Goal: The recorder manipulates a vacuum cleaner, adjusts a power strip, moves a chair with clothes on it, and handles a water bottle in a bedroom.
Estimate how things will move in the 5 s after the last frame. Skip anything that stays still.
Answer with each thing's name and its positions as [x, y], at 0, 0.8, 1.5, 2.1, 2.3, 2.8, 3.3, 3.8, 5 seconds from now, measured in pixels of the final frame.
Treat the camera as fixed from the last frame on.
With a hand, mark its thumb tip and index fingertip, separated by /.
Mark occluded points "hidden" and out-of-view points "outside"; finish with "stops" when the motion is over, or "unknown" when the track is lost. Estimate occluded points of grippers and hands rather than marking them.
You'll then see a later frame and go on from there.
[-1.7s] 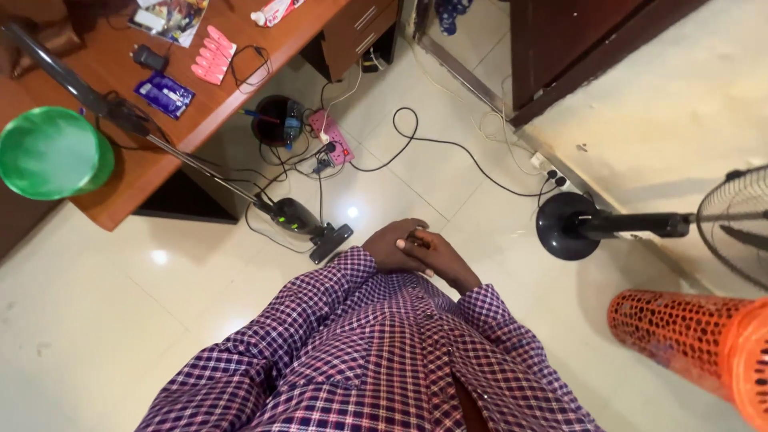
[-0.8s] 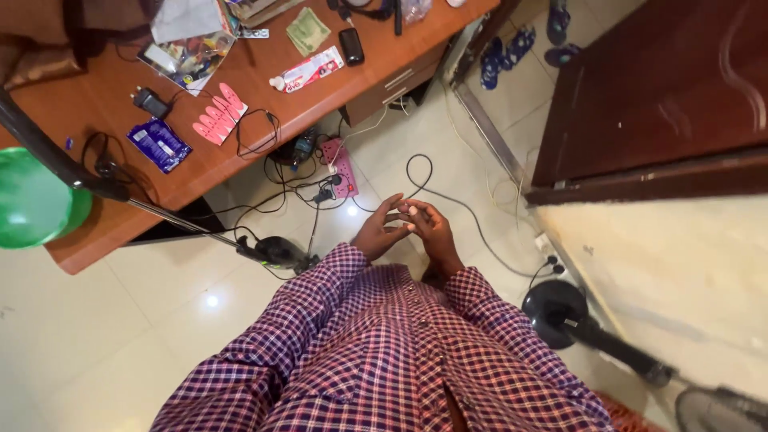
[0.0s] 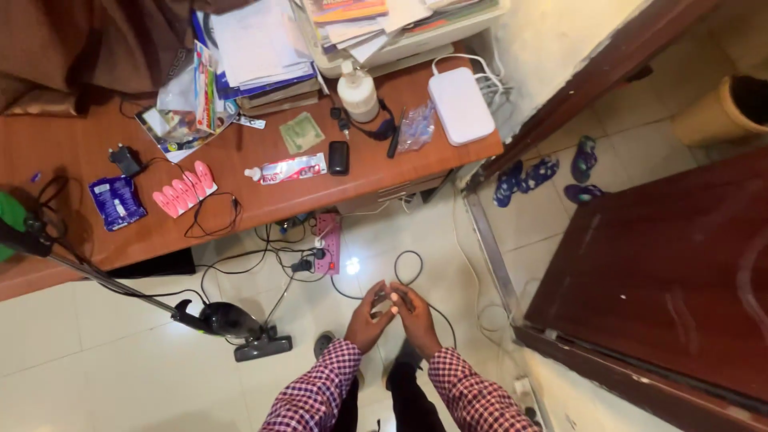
pink power strip: [328, 244] [328, 244] [328, 244] [331, 232] [336, 232] [352, 258] [351, 291] [332, 294] [259, 276]
black power bank with white cable: [405, 196] [405, 196] [405, 196] [404, 190] [405, 191] [398, 228] [398, 265] [385, 269] [251, 157]
left hand: [396, 308]/[382, 279] [378, 261]/[365, 247] [341, 253]/[319, 247] [342, 258]/[314, 245] [345, 259]/[316, 245] [353, 285]/[327, 266] [346, 338]/[311, 300] [326, 351]/[282, 311] [275, 326]/[224, 309]
right hand: [393, 294]/[390, 283] [410, 229]/[408, 224] [416, 197]/[422, 190] [403, 189]/[414, 177] [402, 193]/[410, 187] [400, 229]/[406, 220] [406, 270]/[410, 256] [398, 278]/[403, 260] [264, 164]/[270, 138]

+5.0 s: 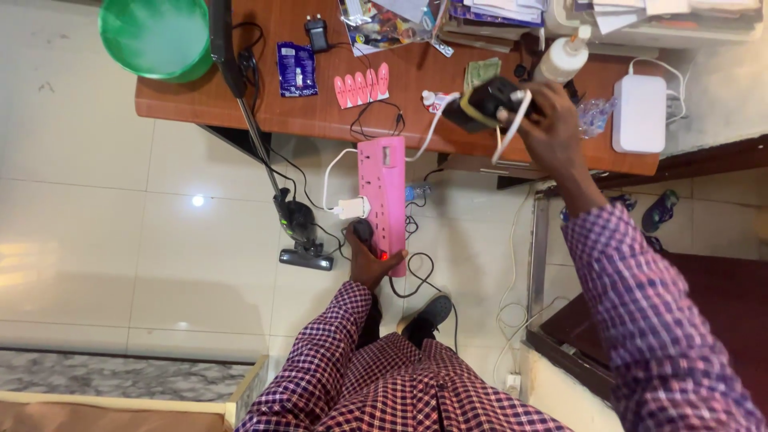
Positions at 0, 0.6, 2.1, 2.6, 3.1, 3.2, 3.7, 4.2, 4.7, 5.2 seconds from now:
pink power strip: [383, 204] [378, 195] [381, 190] [412, 185] [419, 184] [425, 182] [438, 180] [456, 180] [447, 178] [401, 128]
black power bank with white cable: [490, 104] [446, 38] stops
card of pink clothes pegs: [361, 85] [361, 85] [361, 85] [361, 85] [361, 85] [361, 85] [361, 85] [361, 85] [362, 66] outside
small black phone charger: [317, 32] [317, 32] [317, 32] [317, 32] [317, 32] [317, 32] [317, 32] [317, 32] [317, 32] [298, 1]
left hand: [405, 254]/[357, 221] [396, 238]/[346, 209] [407, 239]/[370, 218] [387, 242]/[366, 206] [346, 212]/[343, 207] [335, 210]/[332, 207] [355, 181]/[349, 179] [362, 109]/[380, 123] [356, 84]/[358, 84] [321, 4]/[319, 17]
right hand: [501, 116]/[514, 94] [445, 39]/[459, 20] [401, 239]/[403, 221] [413, 234]/[418, 214] [417, 231]/[422, 212] [422, 231]/[426, 212] [460, 234]/[451, 213] [501, 221]/[479, 204] [491, 194]/[470, 189] [436, 135]/[426, 135]

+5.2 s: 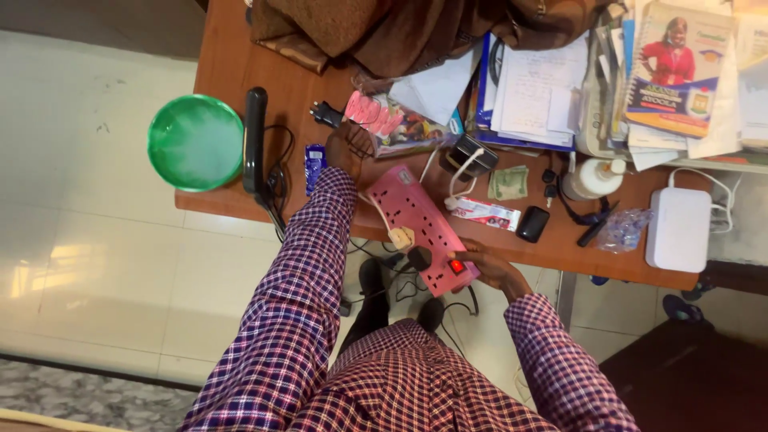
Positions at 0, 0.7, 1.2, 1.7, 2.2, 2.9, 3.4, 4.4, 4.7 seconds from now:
pink power strip: [420, 228] [377, 155] [363, 150] [365, 164] [377, 176] stops
card of pink clothes pegs: [373, 114] [359, 84] [359, 84] [359, 84] [359, 84] hidden hidden hidden hidden
small black phone charger: [326, 114] [318, 84] [316, 86] [316, 86] [316, 86] hidden hidden hidden hidden
left hand: [348, 119]/[346, 132] [315, 85]/[314, 81] [346, 146]/[324, 117] [346, 139]/[318, 130] [343, 182]/[319, 166] [422, 329]/[422, 313] [432, 381]/[430, 362] outside outside
right hand: [453, 255]/[444, 244] [404, 178]/[419, 172] [393, 169]/[409, 162] [388, 185]/[403, 163] [382, 254]/[406, 214] [451, 367]/[477, 330] outside/[483, 407] outside outside

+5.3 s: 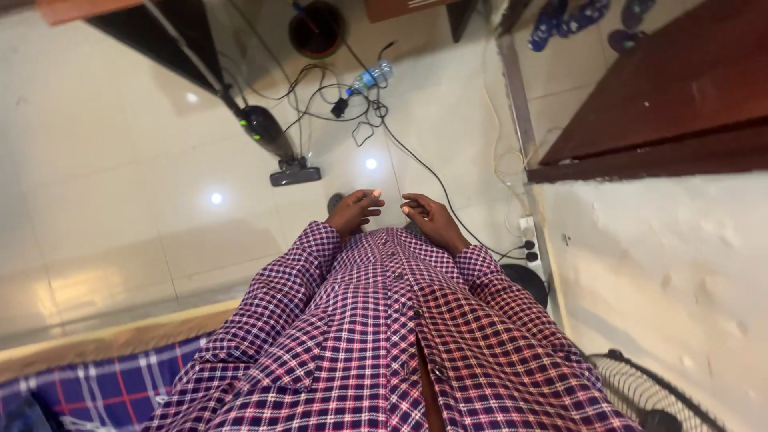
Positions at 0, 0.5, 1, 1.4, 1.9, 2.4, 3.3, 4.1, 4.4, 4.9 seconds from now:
clear water bottle with blue cap: [370, 79] [370, 79] [370, 79] [370, 79] [365, 79] [366, 83] [355, 56] [334, 61] [324, 54] [309, 51]
left hand: [378, 193]/[378, 195] [342, 154]/[350, 162] [333, 100]/[335, 100] [341, 98]/[339, 97] [349, 87]/[344, 89] [349, 86]/[344, 86] [349, 77]/[336, 72] [330, 64]/[316, 57] [322, 57]/[307, 55] [317, 59]/[297, 54]
right hand: [405, 211]/[403, 198] [360, 167]/[360, 156] [376, 103]/[373, 96] [387, 81]/[384, 69] [372, 73]/[365, 59] [375, 77]/[367, 64] [358, 82]/[356, 60] [359, 44]/[357, 43] [326, 70]/[322, 61] [339, 60]/[348, 48]

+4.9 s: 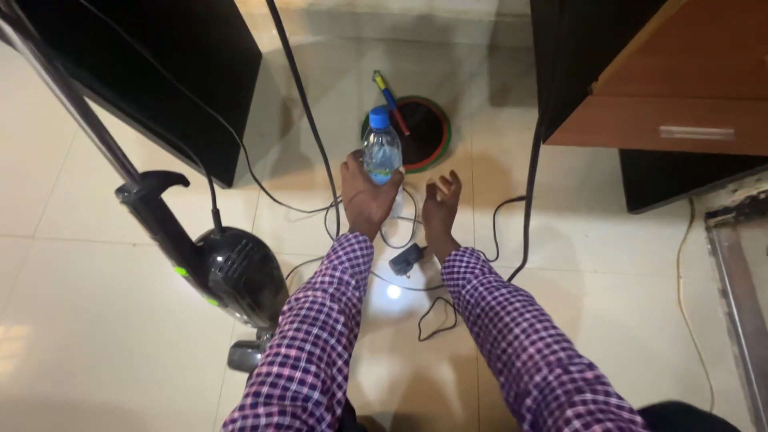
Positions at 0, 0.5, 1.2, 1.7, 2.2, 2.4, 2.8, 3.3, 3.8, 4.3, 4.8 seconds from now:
clear water bottle with blue cap: [382, 152] [391, 165] [395, 178] [392, 180] [400, 179] [416, 192] [485, 352] hidden hidden hidden hidden
round black hand fan with red and green rim: [410, 133] [410, 133] [410, 133] [399, 120] [416, 133] [430, 135] [531, 235] hidden hidden hidden hidden
left hand: [401, 171]/[365, 151] [407, 175]/[373, 157] [411, 191]/[380, 169] [407, 191]/[375, 171] [413, 203]/[378, 177] [427, 219]/[387, 184] [474, 376]/[409, 297] unknown
right hand: [432, 182]/[453, 168] [411, 179]/[433, 158] [422, 143]/[430, 143] [417, 142]/[423, 140] [428, 160]/[430, 157] [442, 164]/[448, 151] [539, 299]/[562, 253] unknown

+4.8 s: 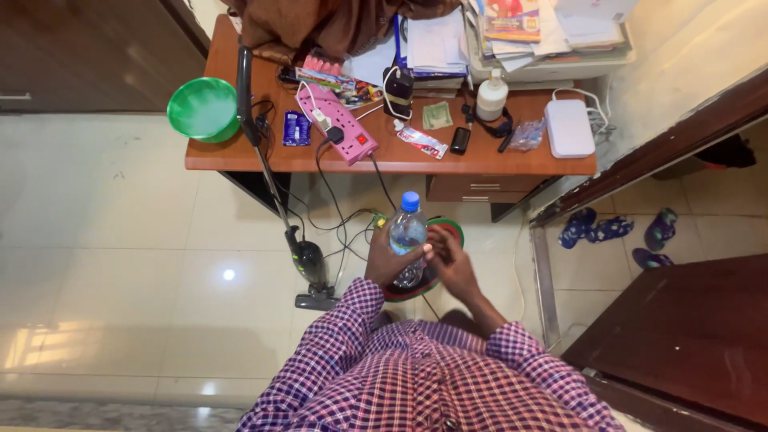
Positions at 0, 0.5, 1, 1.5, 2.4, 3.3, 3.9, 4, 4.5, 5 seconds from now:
clear water bottle with blue cap: [408, 240] [433, 218] [494, 202] [472, 226] outside outside outside outside outside outside
round black hand fan with red and green rim: [420, 260] [444, 232] [515, 204] [491, 232] outside outside outside outside outside outside
crumpled clear plastic wrapper: [527, 134] [527, 134] [522, 137] [491, 170] outside outside outside outside hidden hidden
left hand: [427, 249]/[407, 216] [455, 229]/[430, 199] [518, 205]/[481, 188] [499, 227]/[453, 220] outside outside outside outside outside unknown
right hand: [423, 257]/[430, 227] [498, 187]/[523, 163] [510, 153]/[526, 125] [491, 168]/[498, 156] outside outside outside outside unknown

